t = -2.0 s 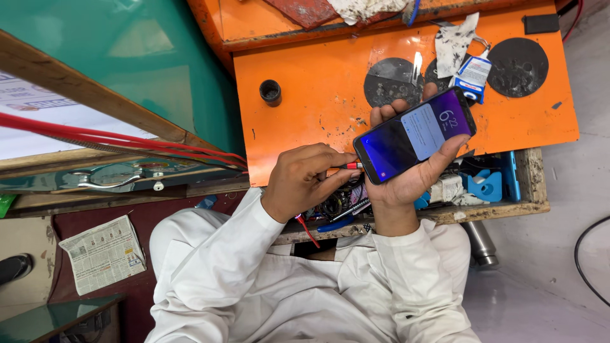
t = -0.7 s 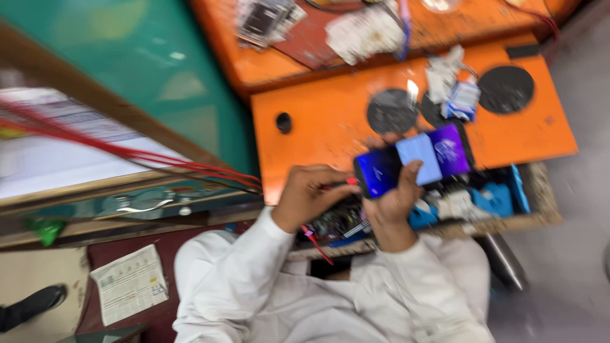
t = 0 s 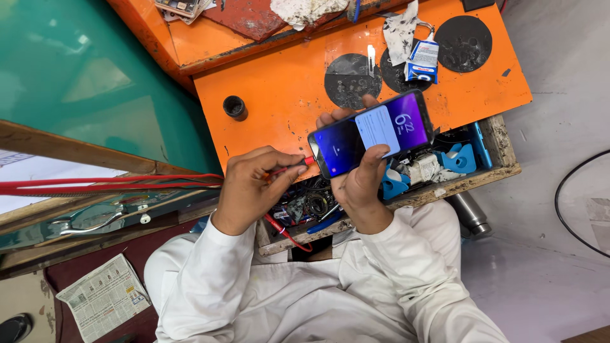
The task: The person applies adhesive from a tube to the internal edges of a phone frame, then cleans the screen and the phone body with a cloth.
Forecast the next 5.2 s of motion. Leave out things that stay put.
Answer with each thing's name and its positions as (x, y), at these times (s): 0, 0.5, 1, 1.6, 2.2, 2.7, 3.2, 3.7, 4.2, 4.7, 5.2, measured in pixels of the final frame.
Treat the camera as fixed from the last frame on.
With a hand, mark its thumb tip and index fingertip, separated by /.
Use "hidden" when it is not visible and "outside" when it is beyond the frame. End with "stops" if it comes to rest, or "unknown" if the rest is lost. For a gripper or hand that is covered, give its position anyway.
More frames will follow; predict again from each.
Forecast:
black smartphone: (371, 134) (329, 126) (323, 123) (323, 123) (323, 123) (323, 123) (354, 111) (355, 110) (359, 118) (359, 121) (360, 124)
red charging cable: (280, 229) (266, 219) (269, 223) (279, 241) stops
blue and white adhesive tube: (422, 60) (422, 60) (422, 60) (452, 72) (315, 183) (423, 107) (450, 97) (440, 94) (427, 99) (432, 98) (432, 100)
left hand: (303, 171)/(300, 159) (270, 148)/(265, 138) (272, 148)/(265, 139) (279, 174)/(268, 137) (319, 217)/(310, 160) (319, 176)/(293, 115) (344, 140)/(339, 84) (344, 141)/(343, 86) (342, 143)/(362, 96) (343, 144)/(364, 106) (338, 146)/(366, 103)
right hand: (384, 154)/(367, 98) (435, 110)/(378, 92) (417, 97)/(424, 79) (458, 98)/(471, 87) (318, 201)/(318, 182) (403, 111)/(430, 94) (418, 103)/(449, 86) (413, 105)/(430, 82) (403, 108)/(410, 86) (411, 107)/(411, 82) (411, 112)/(410, 86)

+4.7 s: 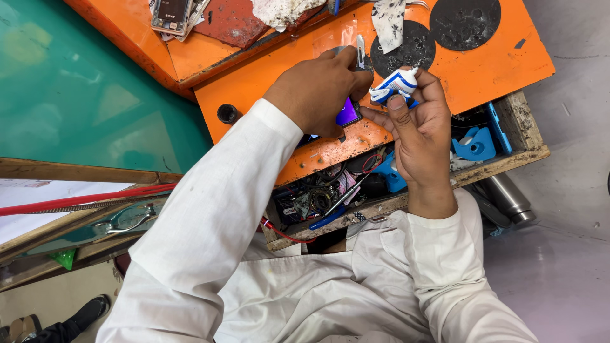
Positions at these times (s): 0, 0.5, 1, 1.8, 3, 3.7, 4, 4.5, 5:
black smartphone: (345, 112) (347, 116) (317, 107) (295, 117) (280, 113) (279, 117) stops
blue and white adhesive tube: (395, 88) (394, 90) (399, 92) (355, 111) (302, 125) (302, 125) (304, 125) (305, 126) (311, 122)
left hand: (337, 136)/(354, 96) (331, 138)/(358, 93) (318, 149)/(306, 73) (296, 161)/(263, 111) (297, 174)/(257, 127) stops
right hand: (395, 95)/(400, 68) (396, 100)/(399, 72) (406, 104)/(405, 72) (356, 125)/(366, 89) (309, 136)/(308, 117) (313, 135)/(309, 115) (314, 137)/(311, 117) (315, 137)/(313, 117) (319, 133)/(318, 114)

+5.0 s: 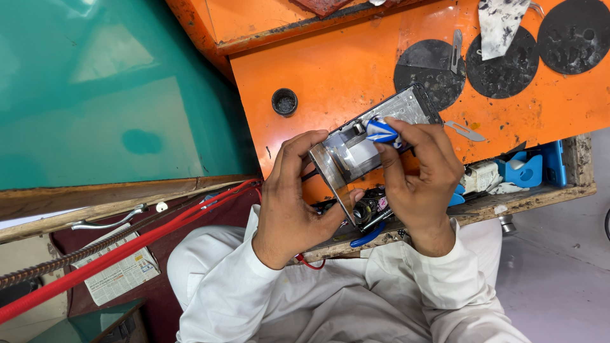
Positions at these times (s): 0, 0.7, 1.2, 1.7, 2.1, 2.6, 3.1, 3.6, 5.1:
blue and white adhesive tube: (381, 131) (391, 125) (401, 121) (409, 117) (408, 116) (418, 113) (415, 114) (458, 99) (444, 98)
right hand: (381, 141)/(390, 121) (388, 136)/(401, 116) (399, 132)/(411, 113) (407, 128)/(418, 108) (409, 126)/(419, 109) (416, 124)/(428, 104) (415, 124)/(428, 106) (447, 107)/(464, 90) (434, 108)/(454, 87)

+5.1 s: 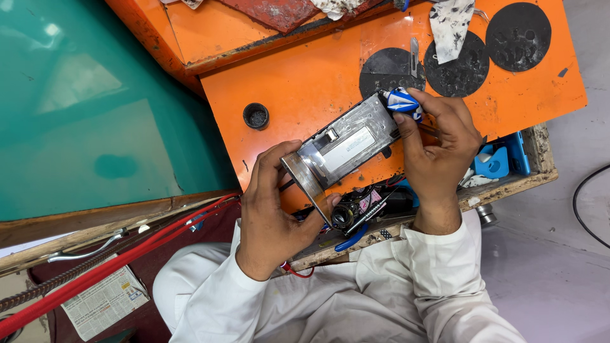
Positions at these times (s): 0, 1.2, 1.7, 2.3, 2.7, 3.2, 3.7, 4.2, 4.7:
blue and white adhesive tube: (403, 102) (412, 103) (413, 107) (415, 108) (417, 111) (419, 114) (421, 117) (423, 120) (428, 126)
right hand: (396, 112)/(410, 92) (405, 109)/(420, 90) (405, 110)/(419, 93) (406, 110)/(420, 94) (407, 113)/(422, 98) (409, 115)/(425, 103) (411, 117)/(426, 107) (414, 121)/(429, 109) (420, 127)/(435, 116)

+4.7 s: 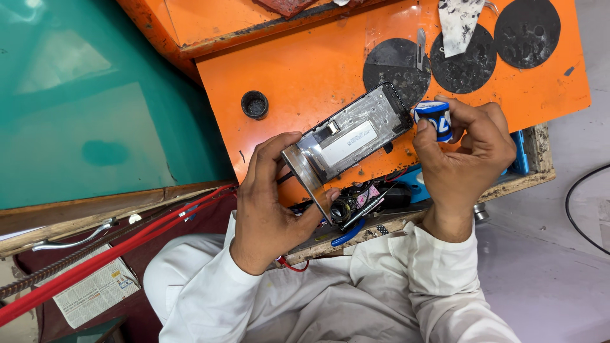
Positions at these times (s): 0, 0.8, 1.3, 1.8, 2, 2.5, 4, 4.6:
black smartphone: (349, 136) (348, 136) (348, 138) (345, 138) (345, 138) (344, 138) (339, 140) (337, 139)
blue and white adhesive tube: (433, 118) (435, 123) (437, 127) (435, 131) (435, 132) (435, 132) (352, 167) (350, 168)
left hand: (333, 191)/(295, 132) (332, 191)/(292, 133) (330, 190)/(293, 133) (328, 192)/(290, 134) (328, 192)/(290, 134) (329, 192)/(289, 134) (319, 190)/(279, 140) (320, 192)/(277, 136)
right hand: (425, 119)/(440, 108) (429, 125)/(443, 112) (431, 128)/(444, 116) (431, 134)/(442, 119) (430, 134)/(441, 119) (431, 139)/(441, 119) (345, 169)/(357, 147) (343, 173)/(353, 150)

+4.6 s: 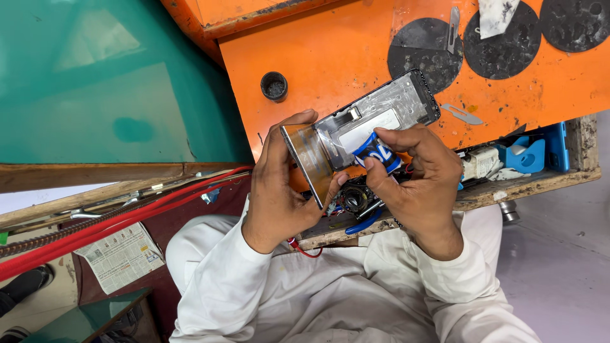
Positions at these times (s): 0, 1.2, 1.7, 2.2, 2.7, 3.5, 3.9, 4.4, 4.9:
blue and white adhesive tube: (377, 153) (396, 145) (408, 141) (408, 141) (418, 138) (438, 131) (442, 127) (448, 124) (459, 120)
right hand: (370, 158)/(382, 136) (385, 150)/(401, 126) (397, 145)/(413, 123) (398, 145)/(415, 124) (407, 140)/(426, 121) (428, 131)/(448, 116) (432, 129)/(452, 113) (439, 127)/(461, 112) (449, 122)/(471, 111)

